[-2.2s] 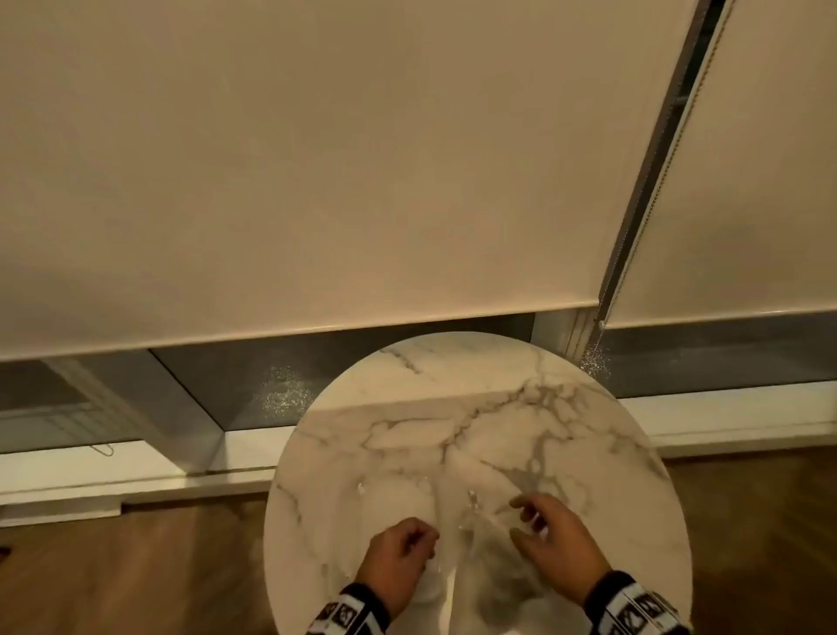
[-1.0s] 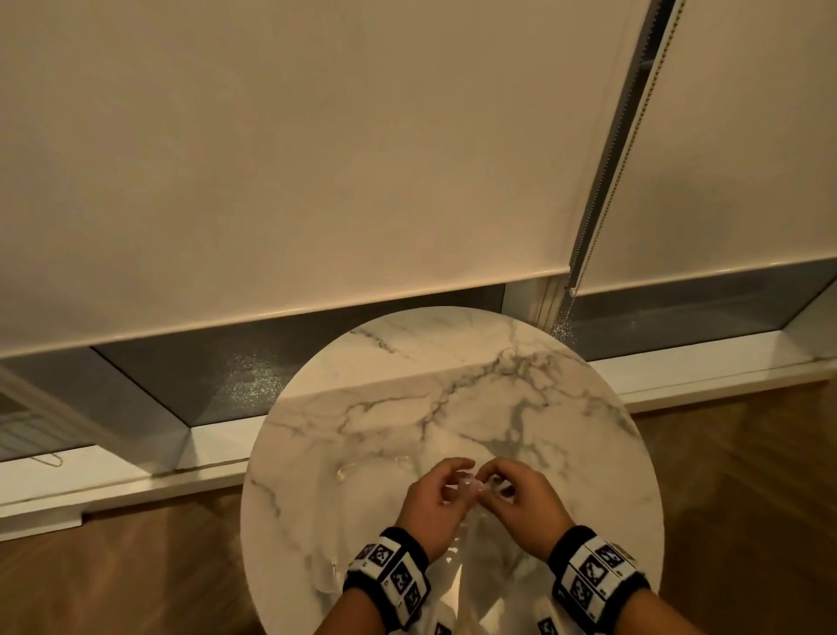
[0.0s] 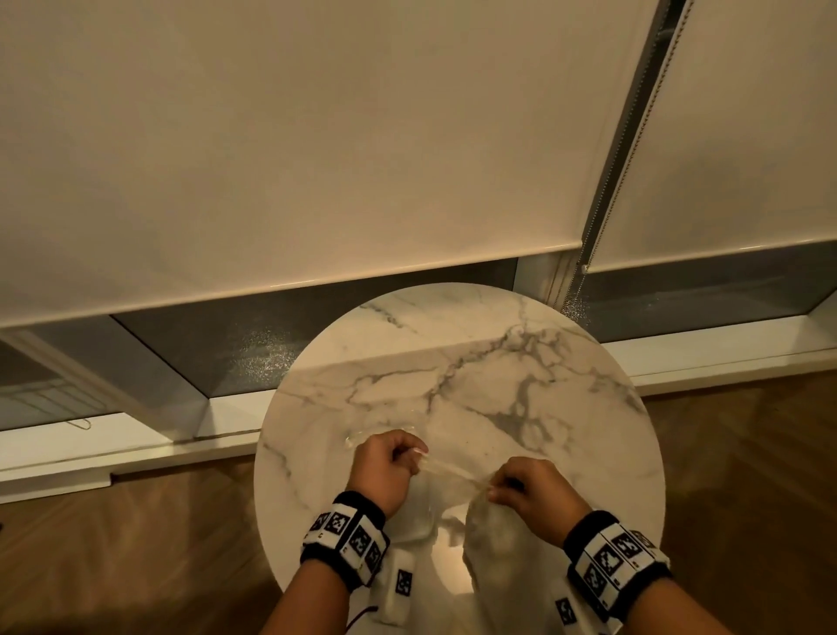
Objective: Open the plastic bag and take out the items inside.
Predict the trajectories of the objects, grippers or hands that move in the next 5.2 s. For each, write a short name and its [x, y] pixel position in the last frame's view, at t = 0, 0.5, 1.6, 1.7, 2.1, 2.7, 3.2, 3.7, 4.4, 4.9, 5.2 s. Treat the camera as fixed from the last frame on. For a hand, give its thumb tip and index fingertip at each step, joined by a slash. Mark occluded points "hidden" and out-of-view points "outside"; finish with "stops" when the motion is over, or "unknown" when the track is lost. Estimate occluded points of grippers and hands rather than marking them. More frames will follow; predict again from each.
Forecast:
clear plastic bag: [500, 539] [496, 500] [526, 398] [524, 398] [495, 436] [491, 449] [488, 415] [505, 434] [501, 443] [515, 338] [517, 408]
left hand: [403, 456]/[419, 454] [396, 421]/[404, 415] [448, 335]/[467, 332] [451, 351]/[467, 349] [471, 372]/[485, 382] [431, 358]/[450, 373] [451, 363]/[466, 398] [438, 421]/[402, 416] [397, 345]/[433, 333] [440, 363]/[447, 304] [454, 462]/[475, 402]
right hand: [490, 493]/[496, 496] [537, 465]/[540, 462] [594, 346]/[583, 341] [604, 351]/[594, 357] [503, 439]/[494, 408] [524, 505]/[527, 519] [510, 406]/[517, 366] [574, 395]/[564, 413] [611, 347]/[566, 344] [613, 370]/[596, 333] [598, 476]/[586, 435]

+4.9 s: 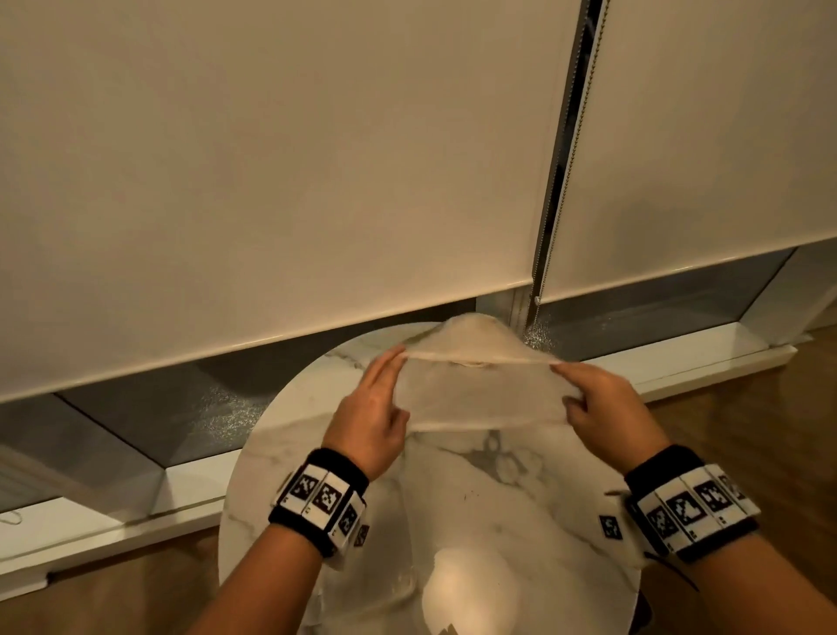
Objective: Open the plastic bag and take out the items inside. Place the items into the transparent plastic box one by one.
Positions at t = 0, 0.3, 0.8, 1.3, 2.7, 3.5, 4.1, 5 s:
clear plastic bag: [477, 380] [488, 446] [490, 450] [480, 445] [493, 451] [498, 473] stops
bunch of tea bags: hidden hidden hidden hidden [501, 487] [426, 506] [356, 530] [273, 557]
left hand: [407, 413]/[409, 353] [432, 513]/[446, 447] [457, 550]/[485, 460] [458, 532]/[471, 443] [465, 499]/[458, 428] [412, 488]/[454, 487] [321, 528]/[334, 530] [279, 532]/[290, 528]
right hand: [572, 402]/[551, 367] [573, 507]/[557, 467] [485, 489]/[467, 491] [474, 487]/[477, 461] [502, 492]/[508, 490] [433, 494]/[436, 486] [323, 534]/[320, 500] [333, 487]/[333, 476]

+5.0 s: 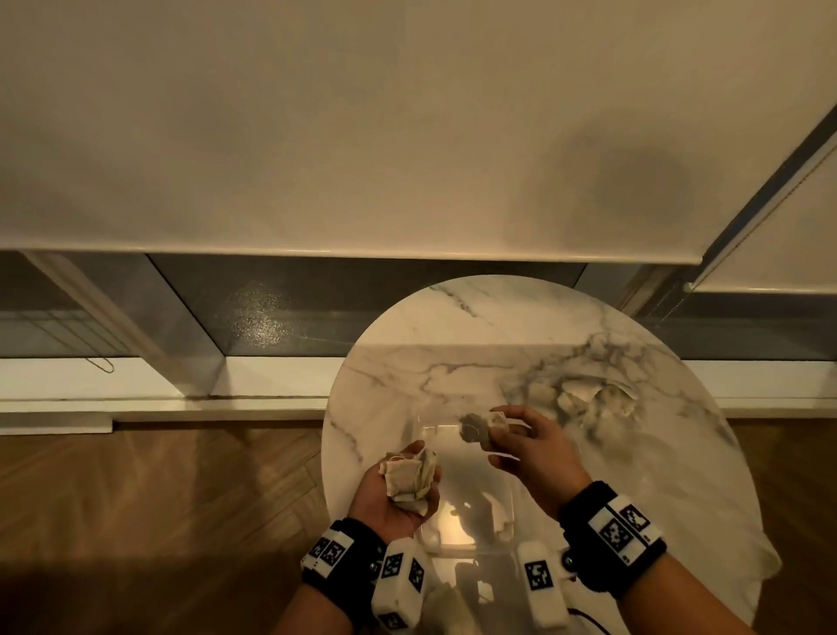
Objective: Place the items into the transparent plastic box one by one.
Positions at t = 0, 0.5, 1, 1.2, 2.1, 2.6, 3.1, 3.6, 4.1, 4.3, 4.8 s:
bunch of tea bags: [409, 478] [399, 486] [390, 503] [389, 504] [377, 502] [376, 501] [372, 510] [381, 509] [401, 499] [405, 504] [405, 497]
small beige tea bag: [479, 427] [462, 433] [476, 442] [480, 448] [446, 453] [429, 418] [427, 421] stops
left hand: [413, 455]/[430, 454] [399, 461]/[419, 456] [390, 475]/[409, 471] [389, 477]/[410, 472] [385, 475]/[399, 474] [391, 475]/[396, 473] [383, 482]/[390, 482] [389, 485]/[397, 475] [403, 465]/[430, 463] [411, 465]/[435, 468] [411, 470]/[421, 464]
right hand: [493, 428]/[490, 416] [484, 426]/[489, 426] [479, 430]/[466, 418] [481, 432]/[474, 436] [445, 449]/[447, 452] [440, 424]/[437, 424] [434, 417]/[437, 418] [436, 433]/[436, 433] [393, 502]/[388, 471] [399, 493]/[390, 477] [454, 435]/[465, 444]

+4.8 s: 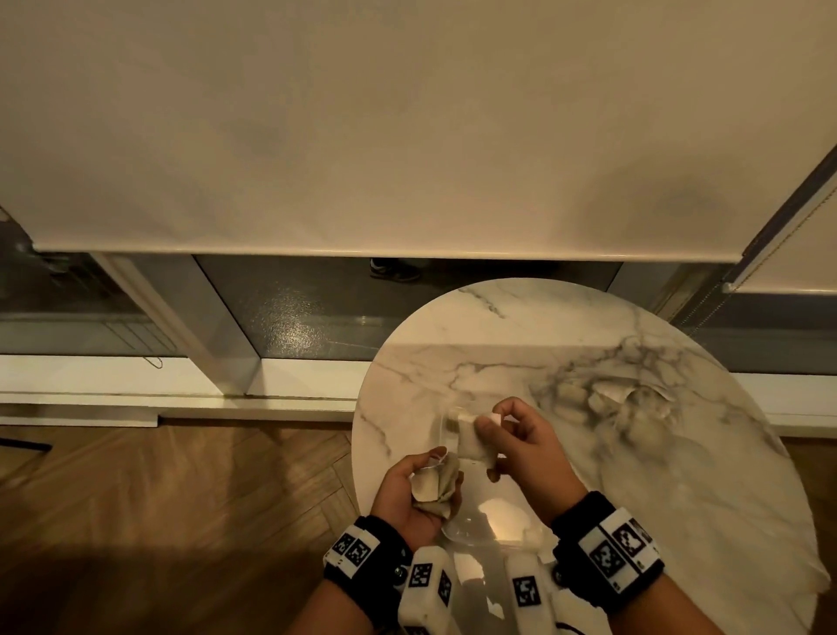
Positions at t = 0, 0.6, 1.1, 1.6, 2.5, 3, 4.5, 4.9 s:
bunch of tea bags: [434, 483] [427, 482] [417, 477] [413, 476] [419, 477] [439, 477] [446, 473] [428, 474]
small beige tea bag: [475, 437] [528, 434] [508, 436] [512, 434] [518, 418] stops
left hand: [440, 457]/[450, 453] [432, 459]/[442, 454] [420, 454]/[428, 450] [414, 452]/[424, 449] [421, 451]/[432, 450] [440, 456]/[450, 452] [435, 438]/[461, 441] [416, 443]/[442, 445]
right hand: [483, 420]/[494, 429] [517, 416]/[531, 404] [519, 436]/[509, 432] [530, 418]/[522, 423] [532, 399]/[527, 389] [503, 443]/[495, 432] [477, 454]/[489, 467] [503, 438]/[498, 434]

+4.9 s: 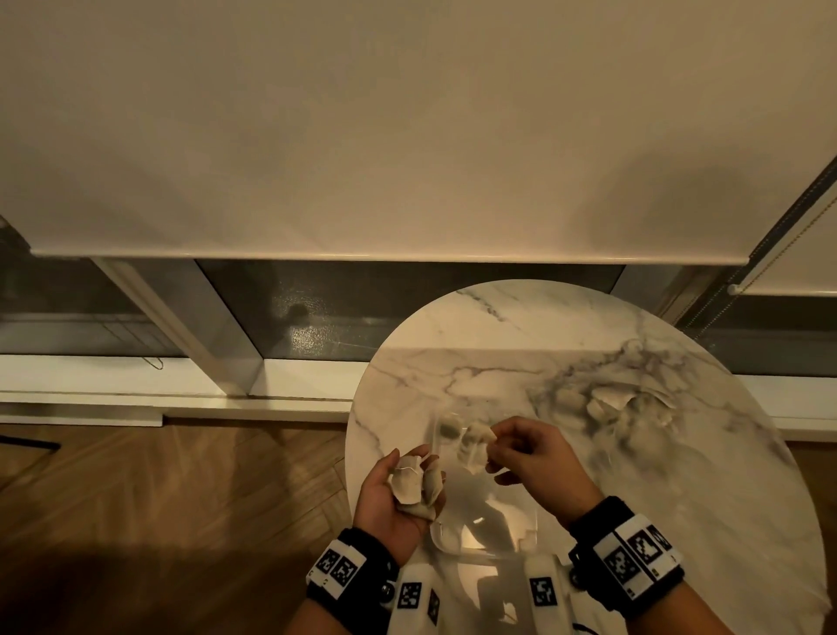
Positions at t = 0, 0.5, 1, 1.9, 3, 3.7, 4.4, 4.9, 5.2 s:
bunch of tea bags: [416, 484] [407, 480] [396, 477] [395, 474] [389, 479] [424, 463] [415, 474] [402, 479] [396, 479]
small beige tea bag: [473, 445] [486, 450] [464, 443] [464, 439] [447, 427] stops
small beige tea bag: hidden hidden hidden hidden hidden hidden [479, 424] [477, 438] [468, 441]
left hand: [405, 452]/[432, 454] [394, 449]/[419, 448] [382, 447]/[408, 445] [383, 446]/[406, 445] [378, 448]/[401, 449] [412, 432]/[449, 432] [422, 442]/[434, 439] [410, 450]/[420, 448] [401, 451]/[411, 447]
right hand: [492, 449]/[487, 445] [494, 452]/[484, 441] [459, 458]/[467, 431] [466, 440]/[464, 443] [460, 408]/[453, 398] [451, 459]/[472, 478] [491, 433]/[499, 431] [480, 450]/[481, 451] [469, 450]/[463, 450]

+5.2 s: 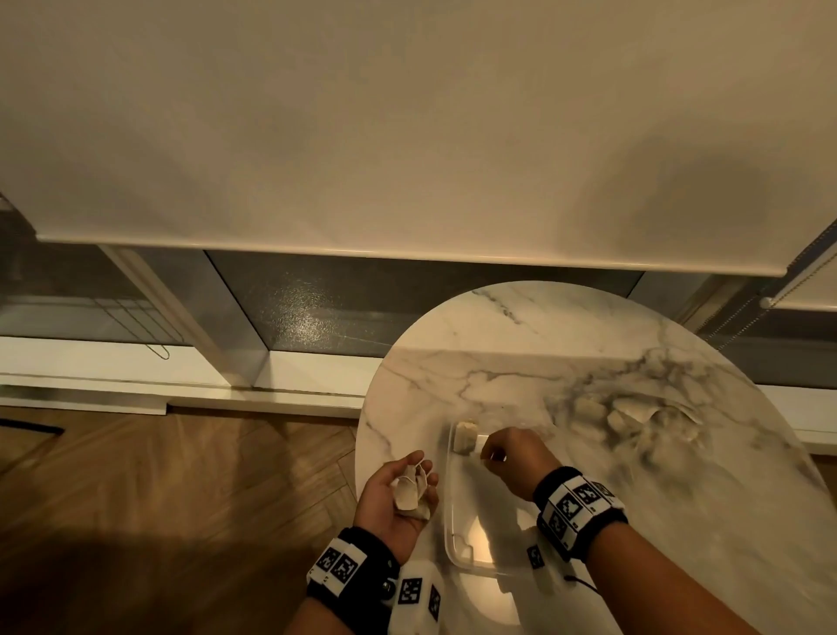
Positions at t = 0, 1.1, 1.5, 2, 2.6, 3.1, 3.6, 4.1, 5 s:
bunch of tea bags: [412, 491] [404, 494] [430, 482] [452, 485] [431, 508] [429, 503] [423, 503] [426, 495] [454, 507]
small beige tea bag: [485, 452] [459, 441] [463, 445] [463, 445] [463, 445] [463, 445] [463, 445] [463, 445] hidden
left hand: [417, 462]/[428, 457] [394, 459]/[422, 458] [414, 449]/[449, 449] [456, 450]/[481, 458] [450, 479]/[452, 486] [447, 476]/[450, 481] [439, 473]/[443, 480] [438, 465]/[448, 466] [452, 461]/[476, 457]
right hand: [486, 461]/[480, 461] [461, 423]/[462, 423] [431, 524]/[436, 491] [455, 489]/[456, 491] [516, 449]/[529, 459] [542, 445]/[536, 446] [549, 428]/[543, 428] [537, 438]/[542, 427] [486, 461]/[488, 465]

